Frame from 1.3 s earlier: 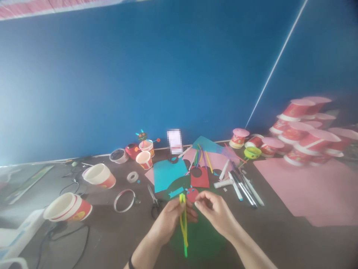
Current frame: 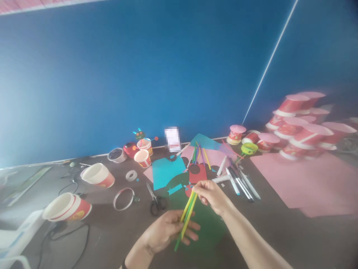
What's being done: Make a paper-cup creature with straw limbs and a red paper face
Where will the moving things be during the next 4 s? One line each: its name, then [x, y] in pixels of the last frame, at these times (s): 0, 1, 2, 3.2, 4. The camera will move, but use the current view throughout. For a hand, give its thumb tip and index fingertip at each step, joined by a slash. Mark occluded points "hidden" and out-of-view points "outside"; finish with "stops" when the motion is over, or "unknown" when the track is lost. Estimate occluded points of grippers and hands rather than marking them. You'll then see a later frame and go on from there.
bunch of green and yellow straws: [186, 215] [188, 208] [188, 203] [188, 207] [183, 209]
left hand: [188, 224]/[195, 216] [189, 205]/[190, 213] [184, 209]/[187, 217] [188, 211]/[187, 221] [179, 214]/[183, 221]
right hand: [192, 188]/[196, 194] [190, 196]/[192, 205] [188, 202]/[186, 206] [191, 202]/[192, 214] [183, 206]/[185, 210]

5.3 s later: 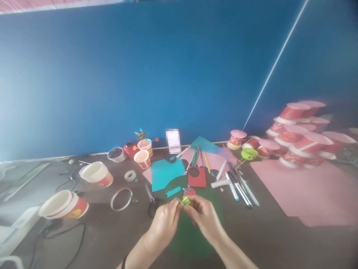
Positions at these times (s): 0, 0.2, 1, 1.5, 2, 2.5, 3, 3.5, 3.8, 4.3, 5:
bunch of green and yellow straws: [185, 203] [185, 203] [184, 207] [183, 207] [136, 177] hidden hidden [188, 215] [180, 213] [182, 213] [187, 213]
small roll of clear tape: [130, 176] [130, 176] [130, 176] [130, 176] hidden hidden hidden [191, 191] [183, 188] [185, 188] [189, 188]
left hand: [180, 204]/[181, 213] [179, 204]/[180, 215] [179, 212]/[182, 220] [173, 213]/[178, 216] [135, 178]/[135, 179] unknown
right hand: [184, 204]/[184, 204] [185, 202]/[187, 212] [183, 205]/[183, 214] [182, 205]/[182, 214] [215, 187]/[203, 188] [235, 173]/[219, 170] [222, 182]/[195, 182] [261, 175]/[229, 181] [226, 173]/[223, 187] [226, 182]/[214, 195] [189, 215]/[183, 209]

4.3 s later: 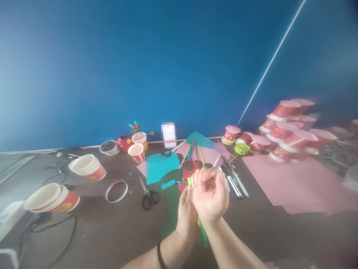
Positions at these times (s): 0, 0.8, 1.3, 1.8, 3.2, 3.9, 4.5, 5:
bunch of green and yellow straws: [176, 205] [181, 204] [174, 205] [176, 207] hidden [172, 219] stops
small roll of clear tape: [179, 181] [183, 180] [180, 182] [187, 191] [178, 207] [179, 209] stops
right hand: [220, 173]/[208, 186] [182, 206]/[176, 201] [201, 207]/[206, 219] [196, 200]/[192, 181] [188, 210]/[192, 216] [189, 215]/[190, 218] stops

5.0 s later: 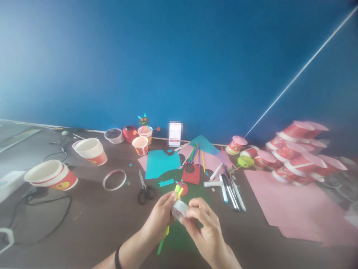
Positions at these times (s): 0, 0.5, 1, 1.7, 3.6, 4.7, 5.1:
bunch of green and yellow straws: [169, 220] [168, 221] [167, 223] [168, 227] [167, 225] hidden [169, 215]
small roll of clear tape: [180, 211] [180, 214] [180, 216] [181, 222] [181, 223] [195, 234] [191, 226]
left hand: [176, 191]/[178, 203] [178, 191]/[180, 202] [179, 193]/[178, 206] [183, 197]/[181, 210] [186, 200]/[184, 211] unknown
right hand: [187, 219]/[187, 221] [191, 219]/[185, 216] [190, 225]/[187, 221] [194, 222]/[193, 229] [201, 237]/[199, 244] [198, 222]/[202, 231] [194, 218]/[196, 219]

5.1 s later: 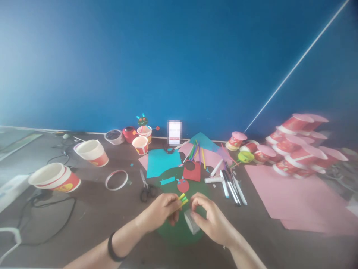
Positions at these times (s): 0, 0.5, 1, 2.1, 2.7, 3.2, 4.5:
bunch of green and yellow straws: [171, 211] [173, 216] [167, 229] [160, 218] [160, 218] [161, 214] [159, 209]
small roll of clear tape: [192, 221] [190, 221] [192, 223] [188, 217] [184, 214] stops
left hand: [184, 200]/[179, 213] [185, 209]/[179, 221] [187, 212]/[182, 226] [182, 206]/[175, 217] [181, 206]/[174, 217] [183, 204]/[173, 214] [184, 208]/[172, 216]
right hand: [195, 213]/[197, 214] [194, 212]/[195, 213] [193, 212]/[195, 214] [191, 214]/[192, 216] [189, 215]/[187, 218] [188, 215]/[186, 218] [184, 207]/[183, 209]

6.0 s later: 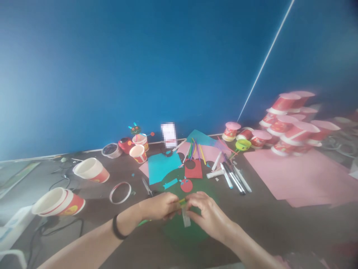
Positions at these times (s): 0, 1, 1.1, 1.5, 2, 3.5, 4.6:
bunch of green and yellow straws: [164, 211] [167, 211] [167, 211] [168, 210] [170, 211] [173, 204] [177, 204]
small roll of clear tape: [186, 217] [190, 218] [190, 218] [191, 218] [193, 220] [191, 212] [192, 209]
left hand: [186, 205]/[174, 218] [185, 207]/[176, 216] [184, 207]/[176, 214] [187, 206]/[178, 213] [190, 208]/[181, 219] [189, 205]/[185, 210] [187, 198]/[179, 207]
right hand: [188, 212]/[188, 215] [191, 206]/[192, 210] [191, 205]/[193, 210] [193, 206]/[194, 209] [194, 207]/[193, 206] [192, 201]/[192, 202] [194, 192]/[201, 206]

